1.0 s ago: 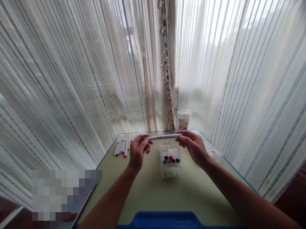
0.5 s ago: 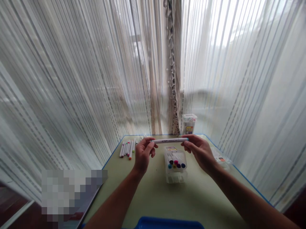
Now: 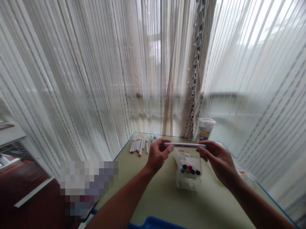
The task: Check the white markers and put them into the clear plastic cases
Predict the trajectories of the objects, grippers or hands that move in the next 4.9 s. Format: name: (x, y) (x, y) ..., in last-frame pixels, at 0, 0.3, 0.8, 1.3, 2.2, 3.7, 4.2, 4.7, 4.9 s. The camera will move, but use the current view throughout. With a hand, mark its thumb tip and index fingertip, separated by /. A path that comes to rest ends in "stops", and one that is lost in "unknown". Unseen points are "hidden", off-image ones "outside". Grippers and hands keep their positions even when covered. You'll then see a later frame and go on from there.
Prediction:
left hand: (174, 149)/(171, 146) (175, 148)/(170, 149) (168, 144)/(172, 147) (169, 146)/(172, 147) (168, 144)/(172, 147) (167, 143)/(171, 144) (176, 150)/(172, 148) (173, 145)/(172, 145) (177, 151)/(172, 149)
right hand: (197, 151)/(197, 147) (194, 152)/(198, 151) (199, 148)/(196, 149) (200, 148)/(196, 147) (201, 146)/(195, 146) (204, 144)/(196, 144) (197, 151)/(198, 149) (202, 146)/(198, 147) (197, 152)/(198, 149)

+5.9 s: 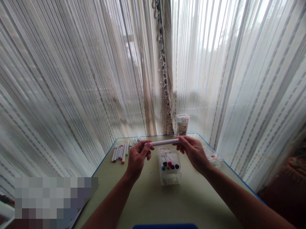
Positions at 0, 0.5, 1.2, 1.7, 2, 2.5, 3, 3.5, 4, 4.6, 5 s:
white marker with teal ends: (164, 142) (167, 148) (166, 146) (165, 145) (164, 145) (164, 143) (163, 142) (165, 143) (165, 145) (164, 144) (163, 143)
left hand: (151, 144)/(152, 143) (157, 150)/(154, 150) (151, 145)/(155, 145) (154, 146)/(156, 146) (153, 146)/(153, 145) (152, 145)/(153, 143) (148, 143)/(152, 142) (155, 148)/(154, 145) (154, 147)/(154, 145) (153, 146)/(152, 145) (154, 147)/(151, 144)
right hand: (179, 138)/(175, 142) (174, 147)/(175, 146) (178, 140)/(177, 140) (175, 142)/(175, 143) (176, 140)/(174, 142) (176, 141)/(173, 141) (179, 138)/(173, 140) (175, 142)/(175, 142) (174, 143)/(173, 144) stops

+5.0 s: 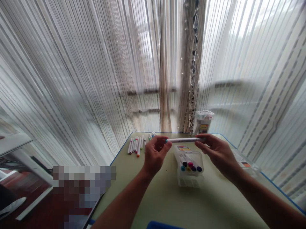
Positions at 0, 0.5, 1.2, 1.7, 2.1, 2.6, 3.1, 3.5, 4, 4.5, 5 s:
white marker with teal ends: (183, 140) (185, 143) (186, 143) (187, 145) (187, 144) (185, 144) (183, 143) (171, 136) (170, 139) (179, 145) (182, 145)
left hand: (173, 143)/(169, 140) (182, 154)/(177, 143) (183, 156)/(179, 143) (184, 156)/(182, 145) (181, 153)/(182, 143) (174, 146)/(179, 144) (171, 143)/(175, 142) (158, 135)/(158, 136) (160, 136)/(160, 136) (164, 137)/(165, 141) (165, 138)/(165, 140)
right hand: (195, 143)/(195, 138) (195, 144)/(191, 140) (196, 146)/(191, 141) (195, 147)/(191, 141) (195, 145)/(191, 141) (196, 147)/(190, 141) (195, 145)/(190, 141) (201, 142)/(197, 135) (202, 141)/(198, 135) (198, 154)/(193, 146) (196, 152)/(195, 146)

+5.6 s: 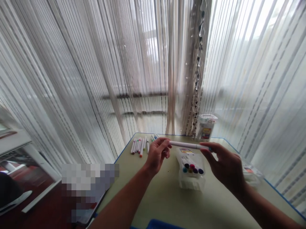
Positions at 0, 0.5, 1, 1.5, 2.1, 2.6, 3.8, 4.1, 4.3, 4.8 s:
white marker with teal ends: (187, 146) (180, 146) (180, 147) (181, 148) (189, 152) (194, 153) (188, 153) (186, 152) (186, 151) (185, 145)
left hand: (170, 141)/(170, 142) (168, 142)/(167, 137) (169, 143)/(169, 139) (172, 145)/(172, 142) (173, 145)/(173, 145) (174, 147)/(175, 147) (181, 155)/(175, 149) (175, 149)/(175, 143) (171, 145)/(172, 141) (172, 156)/(175, 142)
right hand: (201, 150)/(201, 146) (197, 158)/(192, 152) (196, 159)/(190, 151) (196, 160)/(190, 152) (197, 160)/(196, 154) (203, 159)/(201, 153) (197, 162)/(194, 155) (196, 161)/(193, 154) (196, 158)/(195, 152) (200, 150)/(197, 145)

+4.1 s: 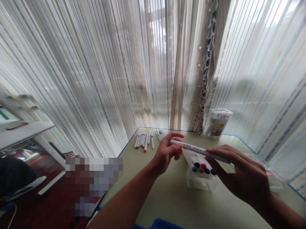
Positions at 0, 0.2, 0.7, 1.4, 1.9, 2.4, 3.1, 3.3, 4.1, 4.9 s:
white marker with teal ends: (197, 150) (197, 149) (195, 142) (200, 147) (237, 148) (239, 164) (204, 160) stops
left hand: (185, 146)/(183, 139) (180, 142)/(180, 137) (182, 154)/(185, 139) (177, 138)/(179, 135) (173, 135)/(177, 135) (177, 140)/(179, 140) (179, 141)/(182, 143) (180, 141)/(182, 142) (184, 147)/(183, 148) (172, 147)/(173, 148)
right hand: (208, 161)/(206, 153) (209, 157)/(209, 151) (213, 149)/(211, 142) (216, 158)/(213, 153) (278, 153)/(267, 150) (255, 160)/(251, 161) (212, 163)/(218, 173) (224, 153)/(230, 169) (212, 165)/(211, 171) (224, 147)/(224, 159)

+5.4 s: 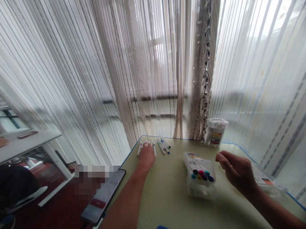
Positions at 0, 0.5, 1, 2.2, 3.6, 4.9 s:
white marker with orange ends: (152, 142) (154, 143) (174, 137) (197, 152) (198, 152) (200, 152)
left hand: (149, 152)/(150, 146) (153, 152)/(152, 150) (167, 145)/(169, 143) (191, 155)/(189, 150) (186, 154)/(189, 150) (189, 155)/(189, 154)
right hand: (217, 154)/(219, 165) (217, 156)/(218, 165) (218, 154)/(218, 164) (216, 156)/(211, 152) stops

